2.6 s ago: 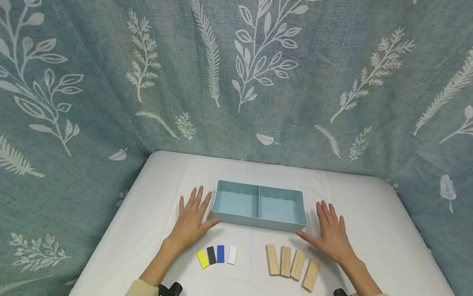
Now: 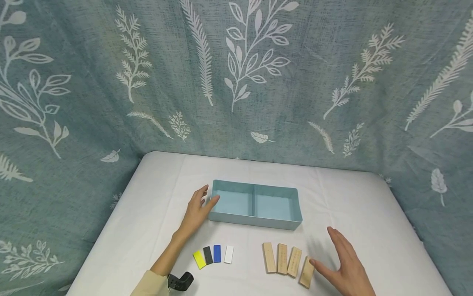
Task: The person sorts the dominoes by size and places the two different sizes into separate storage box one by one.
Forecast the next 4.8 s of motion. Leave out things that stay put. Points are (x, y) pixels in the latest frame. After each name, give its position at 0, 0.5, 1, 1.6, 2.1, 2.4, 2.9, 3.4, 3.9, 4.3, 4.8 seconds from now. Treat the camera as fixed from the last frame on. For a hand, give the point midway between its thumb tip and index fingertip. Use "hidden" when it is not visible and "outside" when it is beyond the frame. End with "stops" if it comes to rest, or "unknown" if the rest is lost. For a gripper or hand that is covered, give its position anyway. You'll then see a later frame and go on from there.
wooden block: (307, 272) (307, 272) (307, 272) (307, 272) (307, 272) (308, 272) (309, 268) (311, 260) (312, 252) (311, 243) (305, 236)
right hand: (320, 238) (317, 251) (312, 263) (309, 267) (309, 267) (308, 268) (309, 265) (312, 256) (314, 247) (313, 239) (308, 233)

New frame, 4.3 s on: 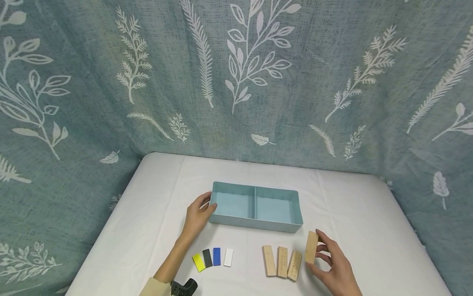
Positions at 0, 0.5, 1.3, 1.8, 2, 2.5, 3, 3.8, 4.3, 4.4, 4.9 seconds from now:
wooden block: (311, 247) (305, 241) (295, 230) (291, 223) (289, 219) (281, 208) (271, 204) (259, 207) stops
right hand: (314, 243) (309, 237) (298, 227) (294, 221) (292, 217) (284, 206) (275, 201) (263, 204) stops

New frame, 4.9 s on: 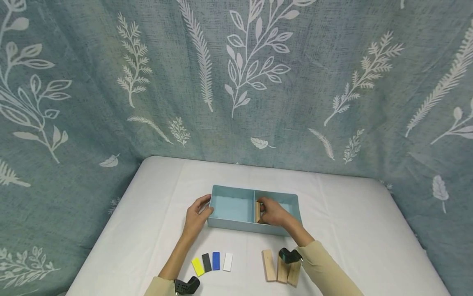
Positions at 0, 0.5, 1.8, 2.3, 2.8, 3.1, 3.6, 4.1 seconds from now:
right hand: (263, 209) (263, 209) (295, 217) (308, 237) (305, 251) (302, 258) (297, 265) (296, 268)

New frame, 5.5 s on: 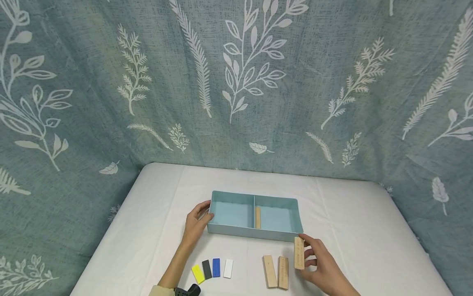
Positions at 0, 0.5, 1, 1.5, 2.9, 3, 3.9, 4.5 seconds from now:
wooden block: (299, 253) (293, 234) (279, 214) (271, 210) (264, 217) stops
right hand: (302, 248) (296, 230) (283, 211) (275, 207) (269, 215) (269, 215) (282, 207) (297, 224)

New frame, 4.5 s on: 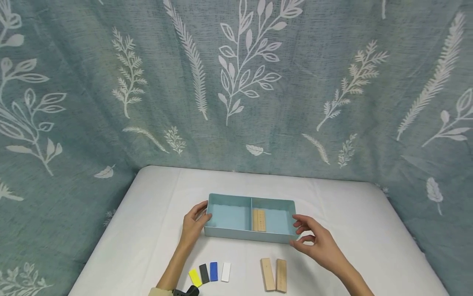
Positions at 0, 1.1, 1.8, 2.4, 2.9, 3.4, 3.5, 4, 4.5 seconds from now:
wooden block: (282, 275) (282, 275) (282, 275) (282, 275) (286, 268) (290, 259) (291, 256) (292, 236) (282, 213)
right hand: (294, 226) (292, 264) (287, 271) (285, 273) (290, 264) (293, 254) (294, 251) (296, 232) (287, 211)

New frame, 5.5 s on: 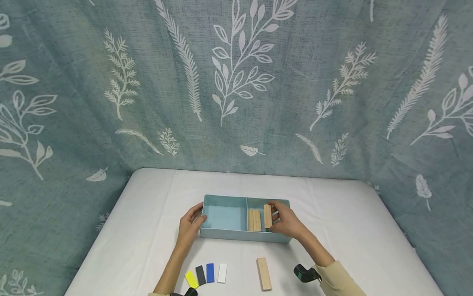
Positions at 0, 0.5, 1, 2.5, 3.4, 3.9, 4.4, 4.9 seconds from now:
right hand: (273, 214) (272, 217) (271, 216) (276, 213) (274, 267) stops

